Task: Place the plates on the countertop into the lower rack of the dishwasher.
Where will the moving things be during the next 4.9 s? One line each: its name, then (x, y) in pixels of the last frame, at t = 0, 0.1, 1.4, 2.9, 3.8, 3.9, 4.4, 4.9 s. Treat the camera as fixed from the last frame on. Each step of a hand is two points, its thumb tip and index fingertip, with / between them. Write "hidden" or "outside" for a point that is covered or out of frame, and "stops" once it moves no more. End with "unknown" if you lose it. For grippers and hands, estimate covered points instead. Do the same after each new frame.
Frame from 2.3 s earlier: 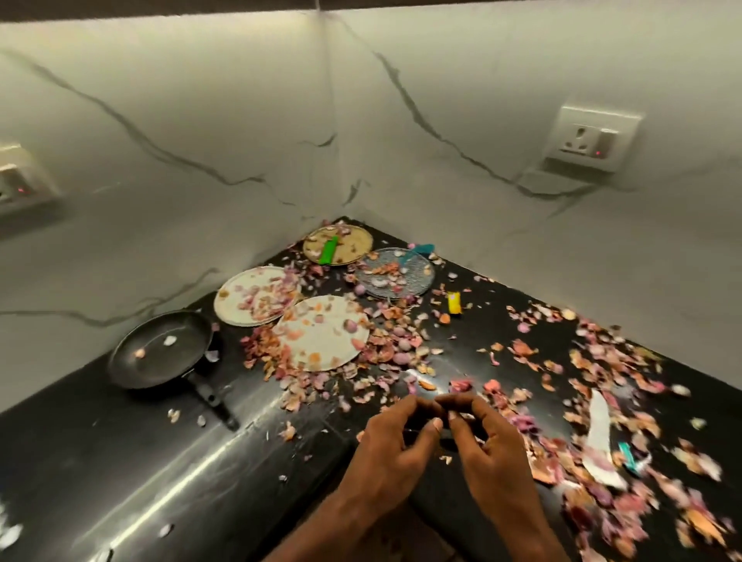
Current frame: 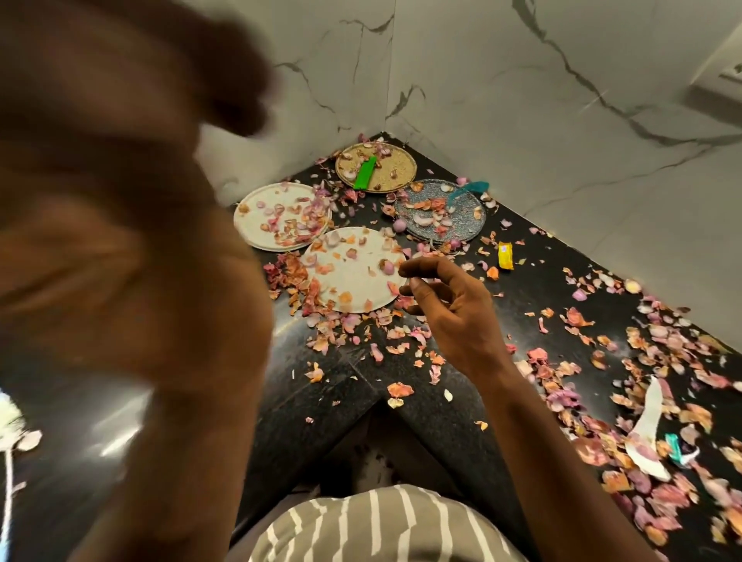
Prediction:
white plate: (354, 269) (354, 269) (361, 265) (423, 307) outside outside outside outside
right hand: (417, 285)/(407, 269) (412, 286)/(403, 269) (398, 338)/(379, 303) (492, 305)/(470, 315) outside outside outside outside

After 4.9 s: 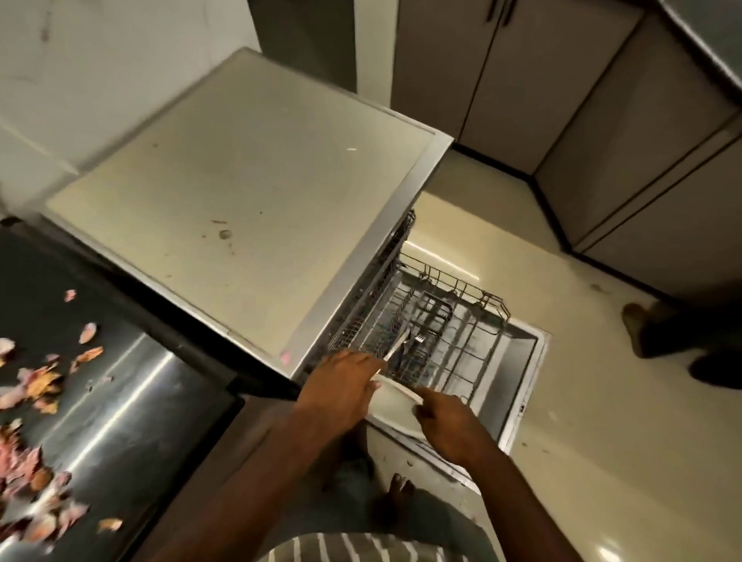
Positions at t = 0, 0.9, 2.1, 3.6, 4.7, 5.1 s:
white plate: (395, 407) (360, 339) (352, 355) hidden hidden hidden
left hand: (378, 379)/(388, 359) (371, 337)/(380, 347) (353, 366)/(355, 369) (303, 401)/(306, 380) outside outside
right hand: (415, 407)/(406, 393) (379, 350)/(370, 327) (368, 391)/(369, 361) (309, 394)/(286, 395) outside outside

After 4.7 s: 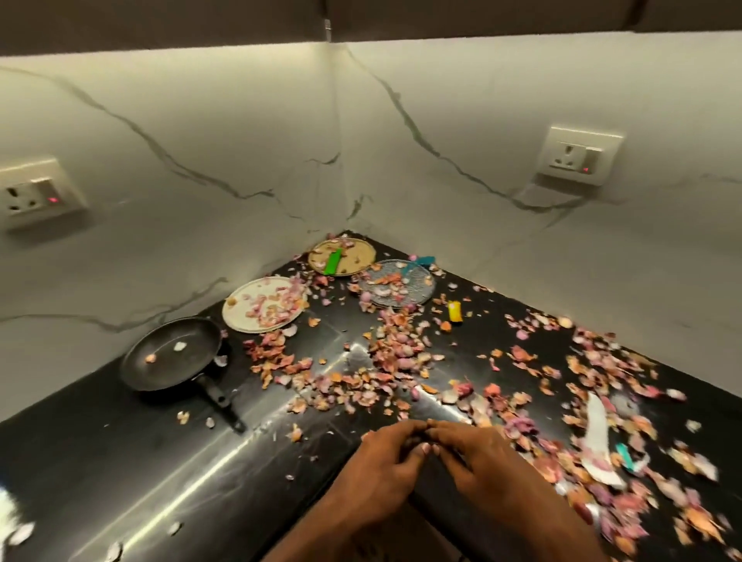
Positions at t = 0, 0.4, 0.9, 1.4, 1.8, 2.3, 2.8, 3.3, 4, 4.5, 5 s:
white plate: (264, 304) (264, 304) (261, 292) (276, 283) (280, 264) (296, 218) (447, 306) (575, 390) outside hidden hidden
left hand: (429, 444)/(437, 424) (355, 379)/(363, 368) (257, 323)/(260, 319) (263, 308)/(255, 315) (271, 273)/(262, 281) (278, 245)/(272, 236) (415, 312)/(417, 300) (523, 376)/(528, 368) outside unknown
right hand: (435, 447)/(413, 438) (381, 384)/(356, 375) (370, 339)/(354, 330) (402, 333)/(388, 323) (418, 335)/(402, 323) (424, 337)/(409, 327) (440, 333)/(462, 303) (557, 429)/(623, 397) unknown

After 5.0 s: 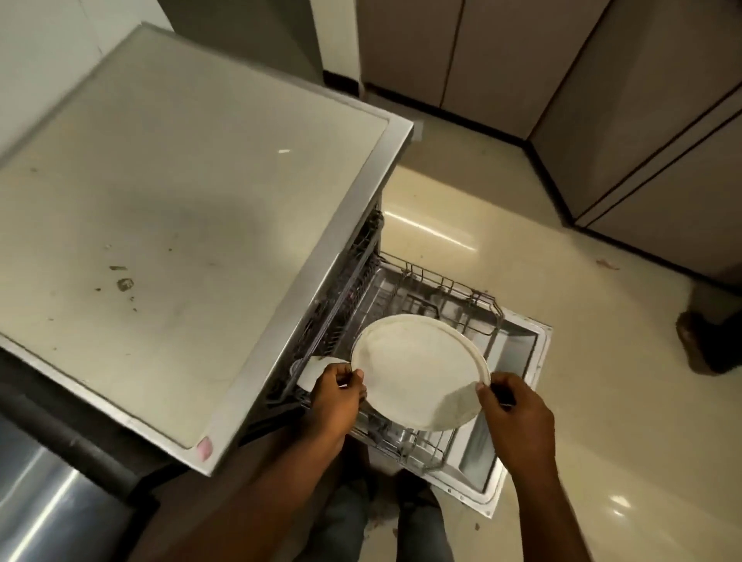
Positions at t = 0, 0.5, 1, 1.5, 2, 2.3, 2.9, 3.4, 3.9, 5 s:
white plate: (420, 372) (390, 349) (377, 289) (367, 304) (369, 303) (369, 303) (369, 303) (369, 303) (369, 303) hidden
left hand: (359, 371)/(357, 371) (361, 341)/(360, 328) (363, 352)/(357, 335) (358, 350)/(354, 333) (375, 384)/(374, 362) (374, 406)/(378, 381) (324, 402)/(323, 364) (237, 454)/(221, 412) outside unknown
right hand: (482, 386)/(483, 383) (421, 360)/(416, 349) (401, 298)/(397, 301) (399, 333)/(397, 339) (387, 404)/(380, 400) (379, 418)/(369, 409) (336, 382)/(326, 376) (240, 422)/(235, 416) outside unknown

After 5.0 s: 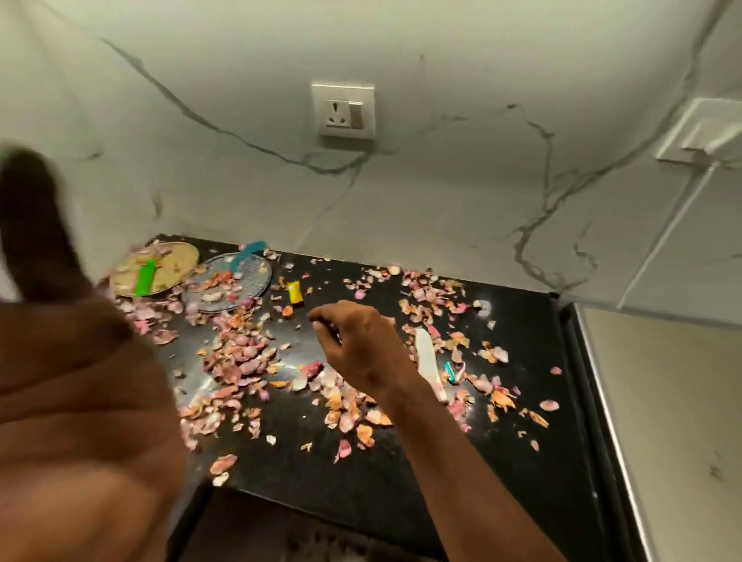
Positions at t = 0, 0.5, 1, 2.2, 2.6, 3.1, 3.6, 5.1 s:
dark gray speckled plate: (227, 282) (227, 282) (227, 282) (213, 241) (242, 280) (270, 290) (275, 295) (269, 290)
tan speckled plate: (154, 268) (154, 268) (154, 268) (154, 268) (154, 268) (154, 268) (152, 265) (127, 230)
right hand: (319, 323)/(309, 314) (188, 284)/(180, 275) (164, 288)/(158, 276) (263, 267)/(258, 254) (242, 284)/(240, 245) (261, 269)/(268, 275) (272, 272)/(281, 269) (281, 300)/(277, 299)

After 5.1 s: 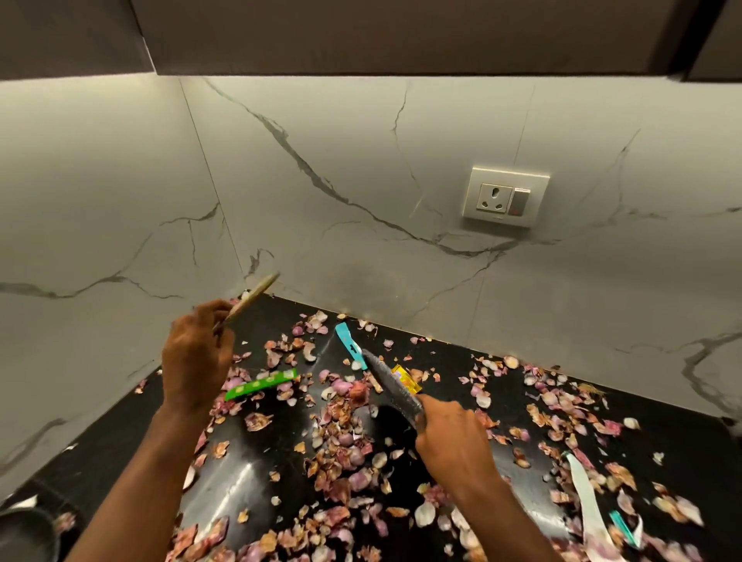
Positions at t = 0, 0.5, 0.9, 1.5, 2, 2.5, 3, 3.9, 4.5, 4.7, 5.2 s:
dark gray speckled plate: (393, 388) (422, 376) (528, 405) (725, 529) outside outside hidden outside outside outside outside
tan speckled plate: (246, 302) (358, 409) (436, 432) outside outside outside hidden outside outside outside outside
left hand: (231, 329)/(220, 307) (319, 396)/(305, 372) (376, 421)/(367, 398) (526, 520)/(529, 498) outside outside outside outside outside outside outside
right hand: (424, 414)/(415, 409) (441, 399)/(440, 404) (545, 434)/(539, 445) (741, 560)/outside outside unknown

